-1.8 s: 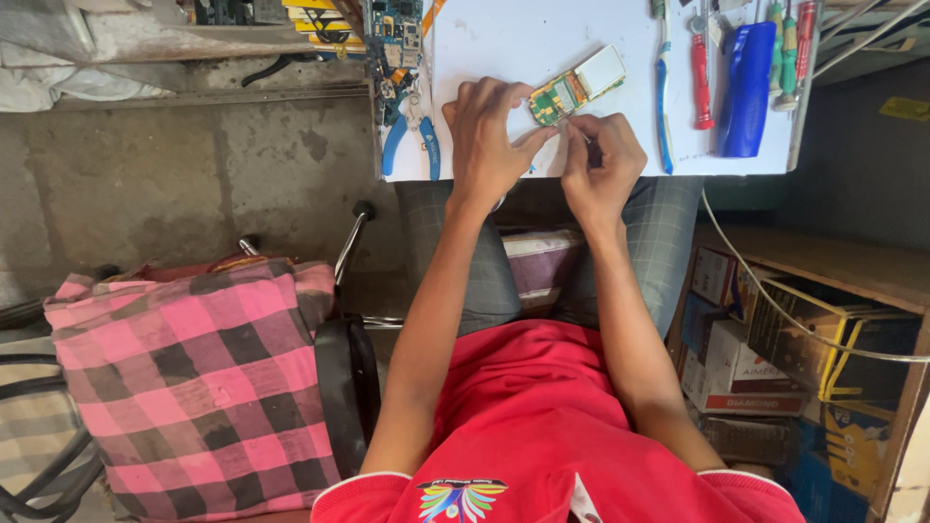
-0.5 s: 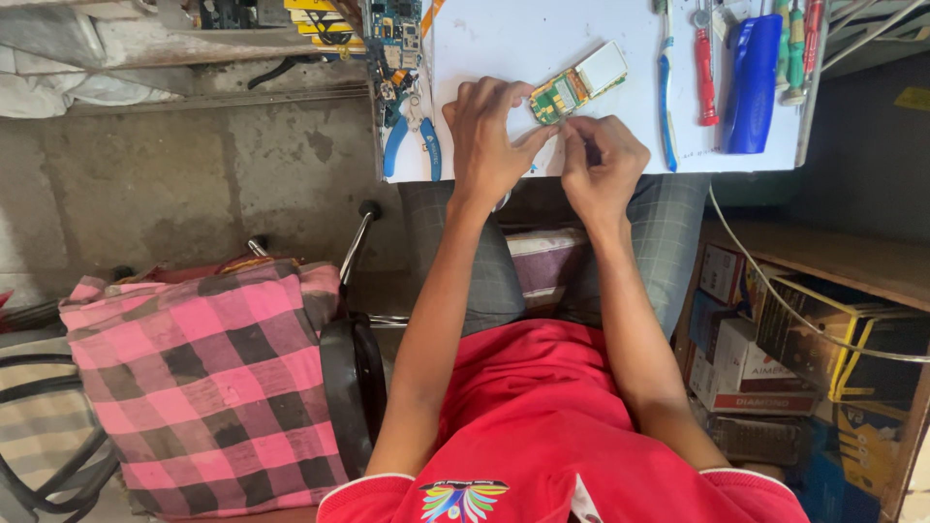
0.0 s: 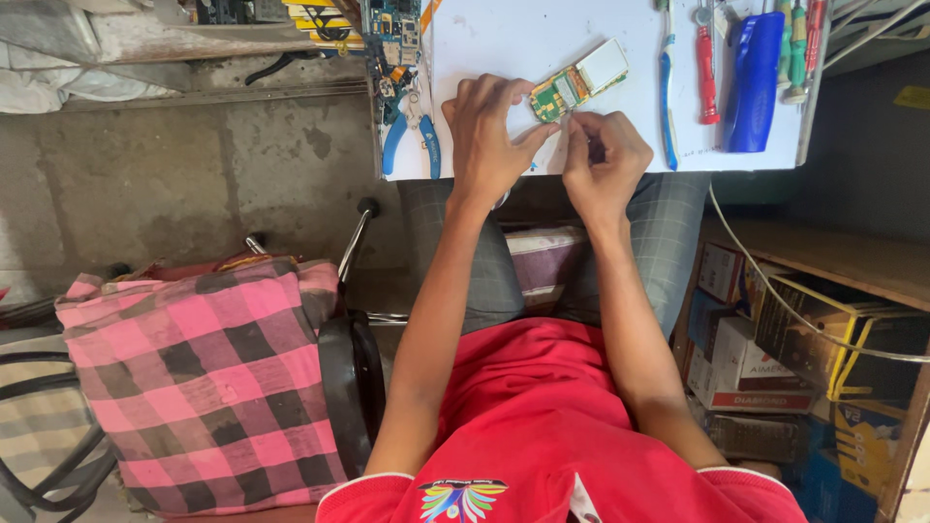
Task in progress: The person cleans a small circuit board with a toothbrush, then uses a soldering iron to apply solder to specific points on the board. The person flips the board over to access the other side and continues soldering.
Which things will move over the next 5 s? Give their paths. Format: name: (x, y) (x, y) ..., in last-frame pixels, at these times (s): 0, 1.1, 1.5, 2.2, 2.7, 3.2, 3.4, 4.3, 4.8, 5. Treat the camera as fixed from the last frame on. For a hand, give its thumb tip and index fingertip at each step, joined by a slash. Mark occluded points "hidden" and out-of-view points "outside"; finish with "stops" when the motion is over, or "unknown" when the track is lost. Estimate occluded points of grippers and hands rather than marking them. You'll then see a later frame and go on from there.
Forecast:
small green phone circuit board with white screen: (577, 80) (577, 80) (576, 80) (576, 80) (545, 107) (600, 73) (599, 74) (565, 94) (575, 81) (573, 82)
thin metal tweezers: (567, 113) hidden hidden (600, 86) (532, 27) (479, 7) (462, 7) (459, 16) stops
right hand: (577, 122)/(579, 115) (568, 130)/(566, 123) (563, 133)/(564, 127) (605, 113)/(608, 103) (553, 65)/(552, 56) (506, 29)/(511, 19) (485, 33)/(496, 21) (598, 62)/(612, 84) outside outside

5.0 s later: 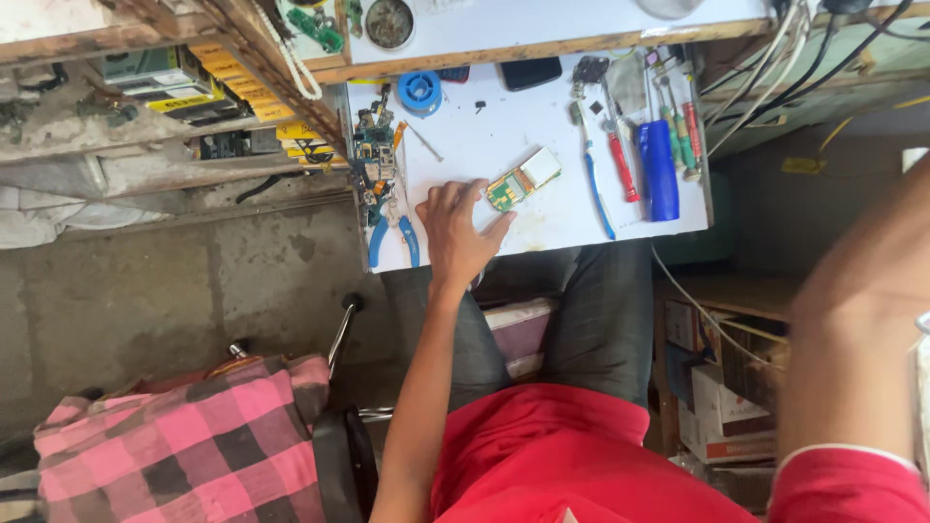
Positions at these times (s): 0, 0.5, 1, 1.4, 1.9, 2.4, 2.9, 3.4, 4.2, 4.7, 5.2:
yellow soldering iron: hidden hidden hidden hidden hidden (728, 121) (674, 141) (661, 150) (624, 180) (556, 177) (546, 177)
blue solder wire spool: (420, 92) (420, 92) (420, 92) (420, 92) (420, 92) (420, 92) (420, 92) (420, 92) (421, 92) (431, 107) (431, 108)
left hand: (511, 217)/(487, 183) (510, 218)/(487, 188) (514, 219)/(491, 187) (513, 216)/(490, 186) (518, 211)/(492, 177) (515, 205)/(488, 173) (514, 206)/(489, 174) (446, 129)/(415, 100) (438, 112)/(430, 82) (451, 124)/(439, 98) (451, 120)/(438, 96)
right hand: (859, 144)/(861, 149) (855, 124)/(857, 129) (853, 46)/(858, 52) (840, 49)/(846, 54) (896, 37)/(878, 37) (792, 160)/(770, 130) (728, 175)/(714, 170) (696, 184)/(706, 185) (651, 201)/(665, 195) (576, 190)/(580, 182) (563, 189)/(568, 189)

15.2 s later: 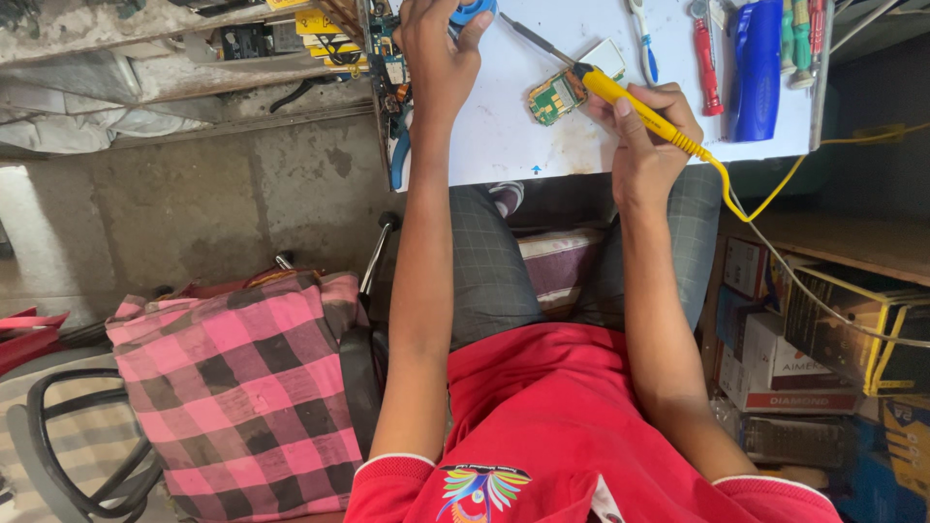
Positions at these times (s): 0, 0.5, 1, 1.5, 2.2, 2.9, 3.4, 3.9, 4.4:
yellow soldering iron: (597, 83) (595, 86) (594, 84) (595, 80) (598, 71) (599, 66) stops
right hand: (623, 100)/(630, 93) (617, 104)/(626, 97) (617, 102)/(626, 95) (618, 98)/(627, 91) (619, 91)/(627, 83) (620, 89)/(630, 77) stops

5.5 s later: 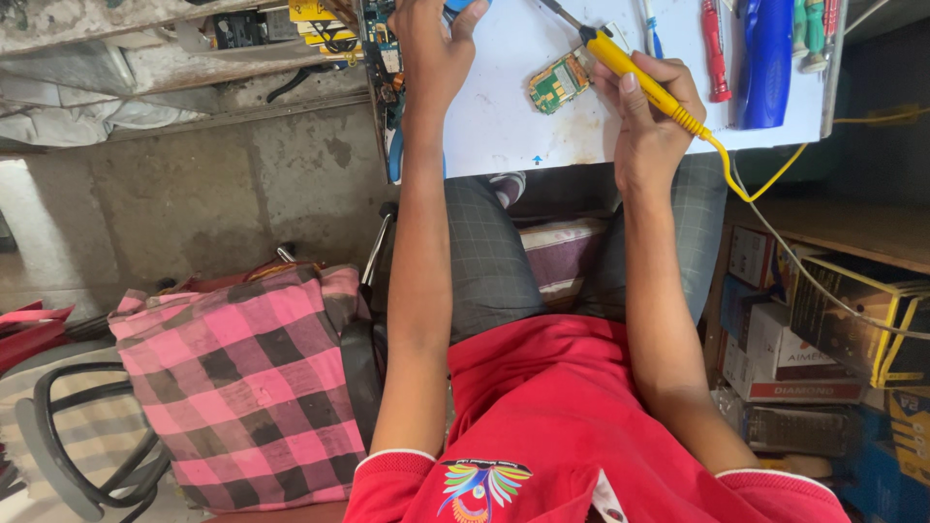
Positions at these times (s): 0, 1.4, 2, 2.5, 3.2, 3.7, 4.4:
yellow soldering iron: hidden (603, 48) (601, 51) (668, 56) (758, 61) (767, 66) (776, 95)

